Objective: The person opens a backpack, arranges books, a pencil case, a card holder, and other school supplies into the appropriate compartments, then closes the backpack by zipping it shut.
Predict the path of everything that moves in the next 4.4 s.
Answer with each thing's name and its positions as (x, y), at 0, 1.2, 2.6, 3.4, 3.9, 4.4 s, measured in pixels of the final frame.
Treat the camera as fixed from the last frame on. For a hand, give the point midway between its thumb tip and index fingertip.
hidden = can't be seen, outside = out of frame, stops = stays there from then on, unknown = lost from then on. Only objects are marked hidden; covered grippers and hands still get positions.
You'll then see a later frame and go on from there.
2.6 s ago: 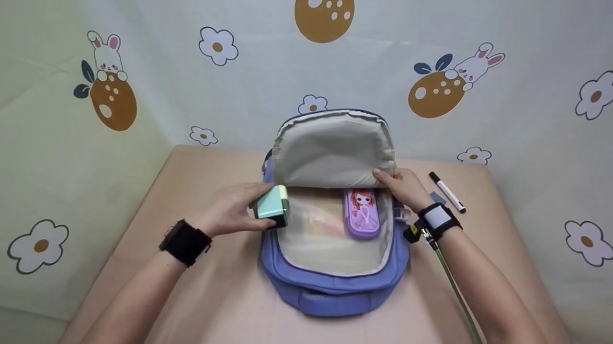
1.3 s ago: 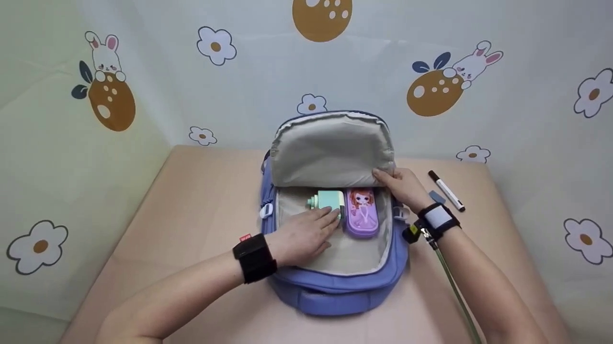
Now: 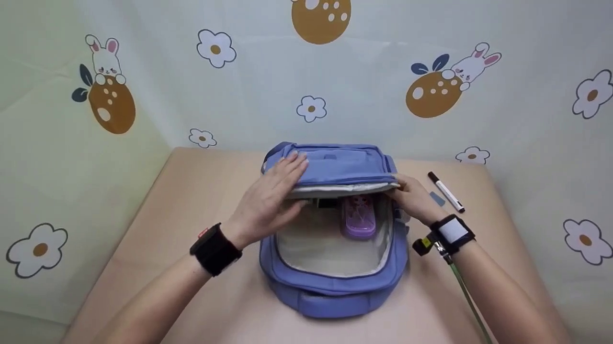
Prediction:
left hand: (301, 188) (281, 238) (350, 253) (378, 272) stops
right hand: (374, 186) (388, 241) (393, 208) (390, 203) (395, 212) (396, 223)

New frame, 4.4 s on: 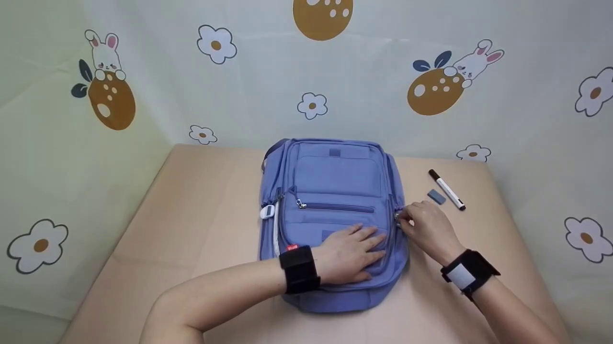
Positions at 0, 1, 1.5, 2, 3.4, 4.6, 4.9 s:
left hand: (374, 268) (369, 269) (369, 268) (369, 269) (350, 271) (323, 266) (323, 265)
right hand: (397, 221) (399, 231) (398, 249) (396, 260) (383, 280) (352, 286) (343, 284)

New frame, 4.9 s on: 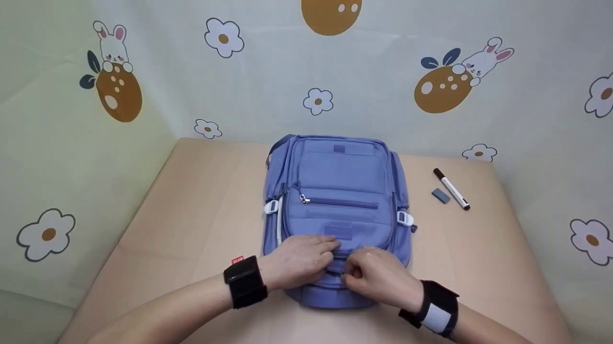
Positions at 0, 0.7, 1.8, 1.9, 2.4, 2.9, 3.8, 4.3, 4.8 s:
left hand: (326, 260) (295, 259) (299, 263) (302, 269) (316, 273) (304, 268) (281, 259) (281, 263) (278, 259)
right hand: (345, 280) (350, 279) (318, 278) (319, 278) (333, 268) (342, 275) (343, 273) (317, 270) (320, 266)

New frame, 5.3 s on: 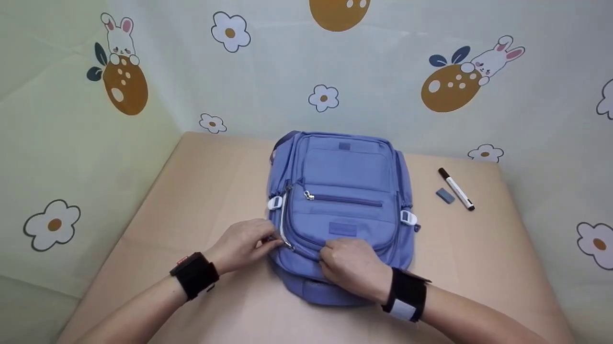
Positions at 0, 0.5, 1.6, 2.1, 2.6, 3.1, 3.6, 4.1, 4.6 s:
left hand: (275, 246) (267, 233) (274, 241) (274, 221) (272, 203) (273, 203) (271, 202) (273, 190) (276, 183)
right hand: (323, 264) (325, 264) (305, 259) (308, 256) (308, 256) (305, 254) (286, 244) stops

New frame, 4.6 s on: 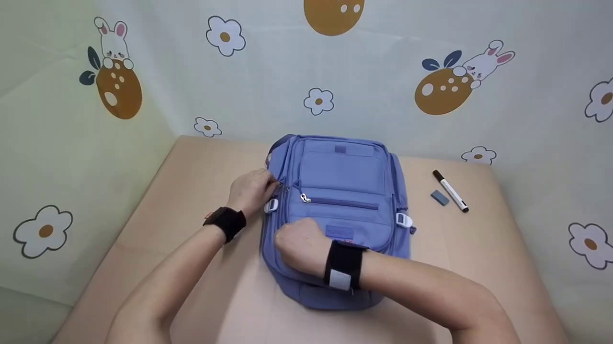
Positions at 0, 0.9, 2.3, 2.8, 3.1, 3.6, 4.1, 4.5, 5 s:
left hand: (271, 186) (271, 191) (282, 193) (279, 197) (277, 205) (276, 213) (276, 212) (275, 218) (279, 239)
right hand: (284, 246) (343, 219) (372, 219) (345, 253) (345, 254) (346, 256) (366, 255) stops

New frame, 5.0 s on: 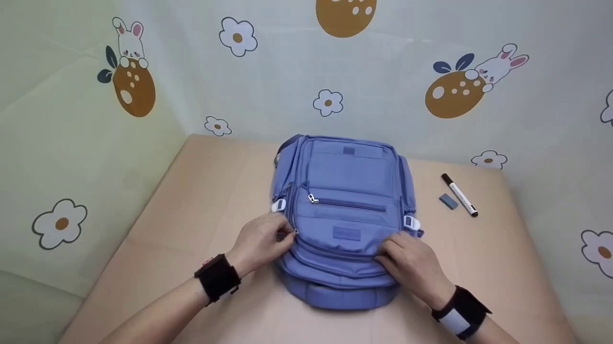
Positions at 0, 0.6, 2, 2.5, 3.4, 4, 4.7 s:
left hand: (286, 238) (289, 241) (318, 258) (316, 259) (356, 266) (337, 257) (319, 248)
right hand: (374, 256) (379, 256) (388, 251) (395, 242) (393, 243) (394, 243) (366, 264)

